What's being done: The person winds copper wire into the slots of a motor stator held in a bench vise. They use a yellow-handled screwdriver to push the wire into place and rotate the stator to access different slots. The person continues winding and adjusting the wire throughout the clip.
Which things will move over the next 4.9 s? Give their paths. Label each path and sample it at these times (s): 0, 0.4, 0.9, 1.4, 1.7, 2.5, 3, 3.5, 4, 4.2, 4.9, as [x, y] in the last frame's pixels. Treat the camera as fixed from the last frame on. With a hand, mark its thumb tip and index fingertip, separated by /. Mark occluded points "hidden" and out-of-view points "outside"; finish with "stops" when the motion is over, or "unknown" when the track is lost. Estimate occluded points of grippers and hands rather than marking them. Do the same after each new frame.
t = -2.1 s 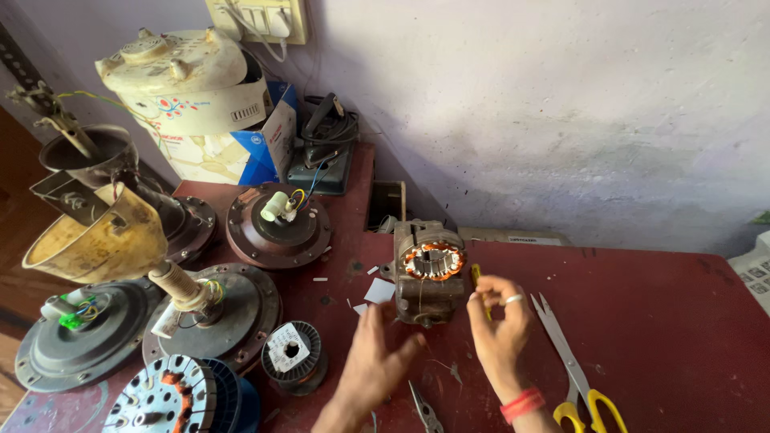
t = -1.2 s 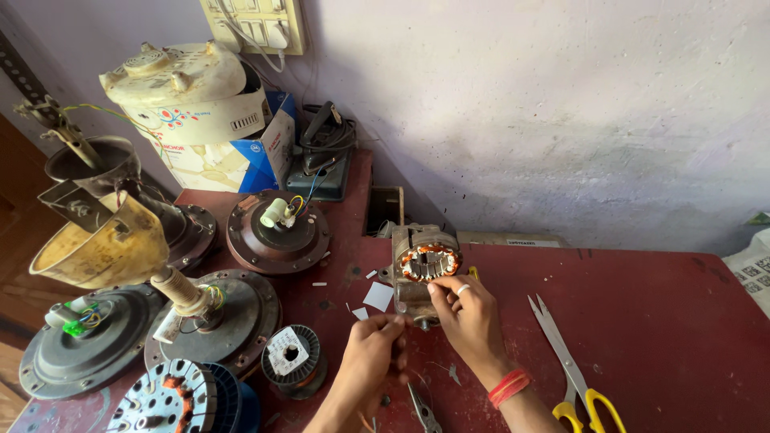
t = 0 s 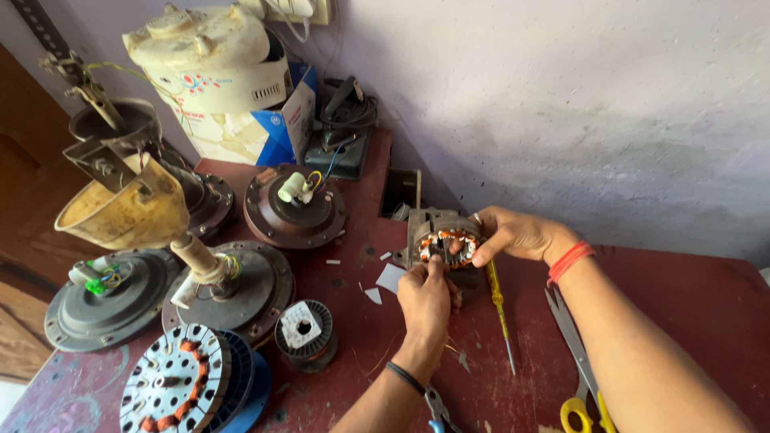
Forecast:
thin copper wire strand: [437, 257] [437, 261] [445, 269] [447, 270] [445, 272] [441, 274] [439, 279] [443, 327] stops
left hand: [435, 256]/[451, 270] [434, 258]/[451, 272] [445, 270]/[452, 282] [448, 270]/[454, 284] [447, 274]/[451, 295] [443, 278]/[449, 296] [439, 290]/[447, 302] [437, 263]/[418, 220] [437, 264]/[431, 238] [439, 262]/[434, 234] [444, 266]/[438, 234]
right hand: [478, 263]/[457, 251] [473, 265]/[459, 246] [465, 271]/[453, 244] [461, 272]/[449, 243] [456, 270]/[450, 245] stops

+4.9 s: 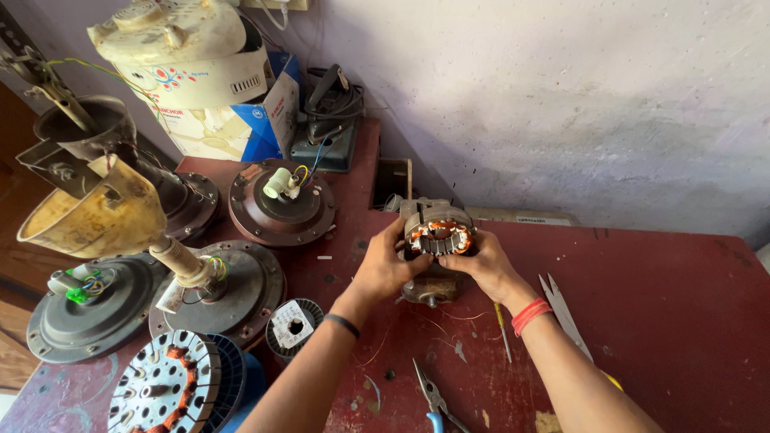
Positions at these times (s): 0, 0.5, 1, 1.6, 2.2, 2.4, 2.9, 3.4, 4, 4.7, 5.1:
thin copper wire strand: [436, 322] [431, 270] [434, 306] [426, 257] [424, 248] [424, 244] [436, 259] [428, 253] [429, 254] [430, 262] [431, 315]
left hand: [433, 258]/[426, 226] [442, 304]/[423, 285] [449, 347]/[451, 339] [421, 254]/[438, 271] [421, 244]/[443, 253] [421, 243]/[443, 251] [435, 260]/[453, 271] [427, 256]/[440, 278] [430, 253]/[441, 281] [429, 265]/[434, 295] [423, 261]/[393, 229]
right hand: [441, 263]/[438, 239] [474, 263]/[473, 253] [436, 283]/[432, 270] [448, 263]/[459, 261] [471, 250]/[439, 235] [463, 252]/[442, 241] [455, 258]/[441, 237] [449, 259]/[439, 237] [440, 254]/[438, 237] [442, 261]/[437, 237] [440, 262]/[444, 231]

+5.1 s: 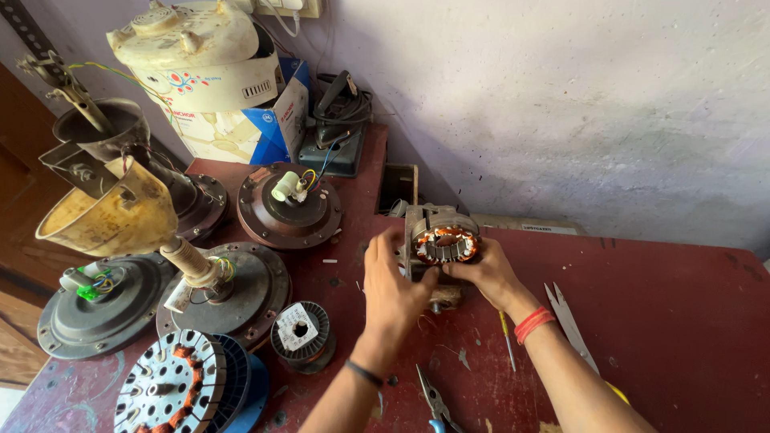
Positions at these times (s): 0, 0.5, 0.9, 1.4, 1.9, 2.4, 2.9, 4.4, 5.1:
yellow-handled screwdriver: [504, 325] [504, 325] [495, 297] [550, 343] [482, 335] [464, 320] [460, 323] [484, 136] [439, 132]
left hand: [428, 268]/[399, 235] [449, 270]/[443, 240] [448, 270]/[448, 243] [447, 270]/[450, 246] [448, 268]/[447, 249] [447, 268]/[448, 243] [448, 266]/[449, 246] [447, 262]/[443, 238] [448, 264]/[441, 239]
right hand: [445, 269]/[449, 239] [500, 313]/[515, 297] [493, 339]/[495, 343] [482, 293]/[487, 285] [452, 280]/[457, 269] [447, 272]/[450, 260] [452, 274]/[452, 261] [458, 209]/[463, 218] [443, 219]/[449, 221]

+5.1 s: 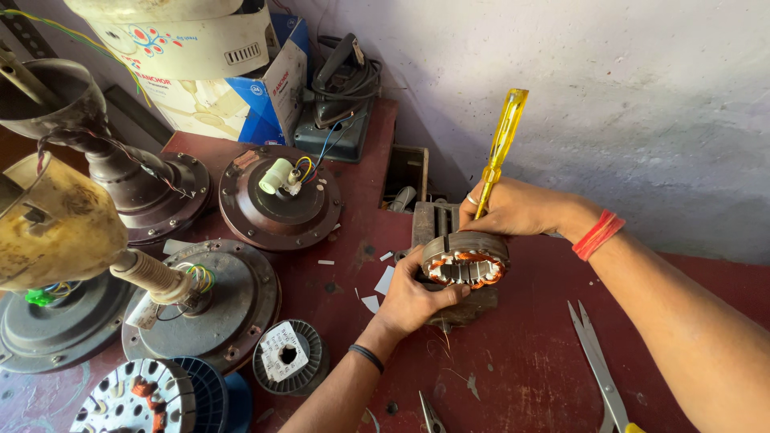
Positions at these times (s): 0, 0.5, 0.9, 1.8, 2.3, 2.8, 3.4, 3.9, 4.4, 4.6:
yellow-handled screwdriver: [497, 160] [492, 161] [517, 165] [540, 187] [565, 204] [552, 195] [534, 183] [533, 186] [531, 194] [537, 200]
right hand: [465, 237]/[472, 239] [464, 239]/[465, 239] [472, 236]/[472, 237] [479, 229]/[485, 239] [497, 231]/[507, 241] [487, 227]/[493, 243] [475, 237]/[468, 239] [476, 238]/[469, 238] [475, 234]/[478, 238] [479, 233]/[480, 239]

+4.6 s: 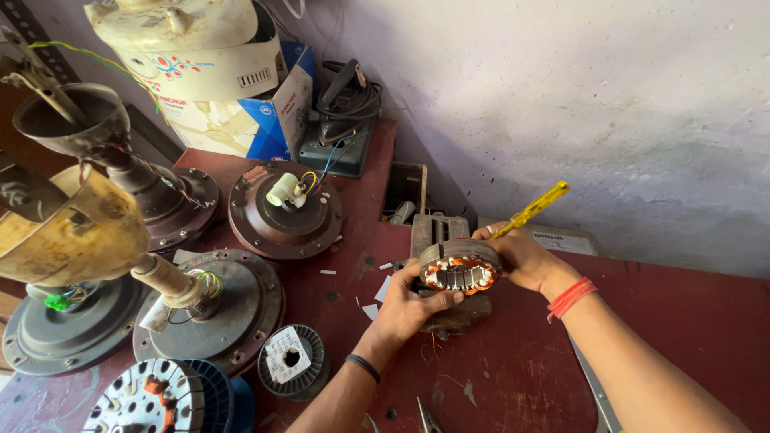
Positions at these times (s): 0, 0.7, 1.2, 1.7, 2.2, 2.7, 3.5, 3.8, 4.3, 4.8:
yellow-handled screwdriver: [527, 213] [550, 200] [531, 207] [532, 203] [526, 191] [478, 172] [534, 215] [554, 234] [523, 373] [533, 399]
motor stator with copper coils: [460, 271] [458, 272] [459, 271] [457, 271] [459, 271] [460, 272] [461, 273] [459, 275] [464, 289] [467, 285]
thin copper wire strand: [433, 340] [433, 340] [433, 340] [433, 340] [433, 340] [433, 340] [433, 340] [433, 340] [433, 340] [434, 364]
left hand: [462, 299]/[456, 272] [462, 299]/[457, 272] [461, 300]/[458, 281] [461, 300]/[457, 275] [463, 300]/[459, 274] [463, 300]/[457, 277] [461, 302]/[456, 277] [459, 307]/[454, 274] [467, 339]/[451, 273] [442, 407]/[441, 388]
right hand: [474, 245]/[475, 250] [489, 235]/[497, 242] [481, 239]/[484, 249] [480, 239]/[482, 248] [473, 248]/[473, 252] [456, 247]/[460, 249] [483, 245]/[482, 249] [494, 248]/[492, 254] [507, 399]/outside [469, 339]/[469, 317]

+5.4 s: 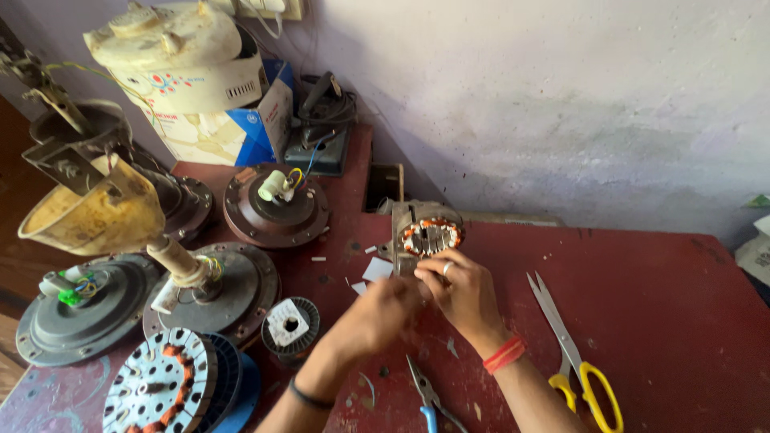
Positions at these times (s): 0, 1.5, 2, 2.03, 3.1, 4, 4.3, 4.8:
thin copper wire strand: [420, 274] [426, 244] [425, 240] [425, 240] [428, 250] stops
left hand: [426, 287]/[424, 309] [423, 241]/[430, 267] [423, 239]/[432, 262] [424, 239]/[433, 261] [426, 247]/[440, 262] [424, 250]/[431, 275] [427, 256]/[438, 287] [423, 253]/[430, 280]
right hand: [420, 271]/[421, 265] [469, 200]/[459, 205] [458, 206]/[434, 216] [458, 206]/[435, 217] [440, 247]/[426, 225] [436, 249]/[427, 227] stops

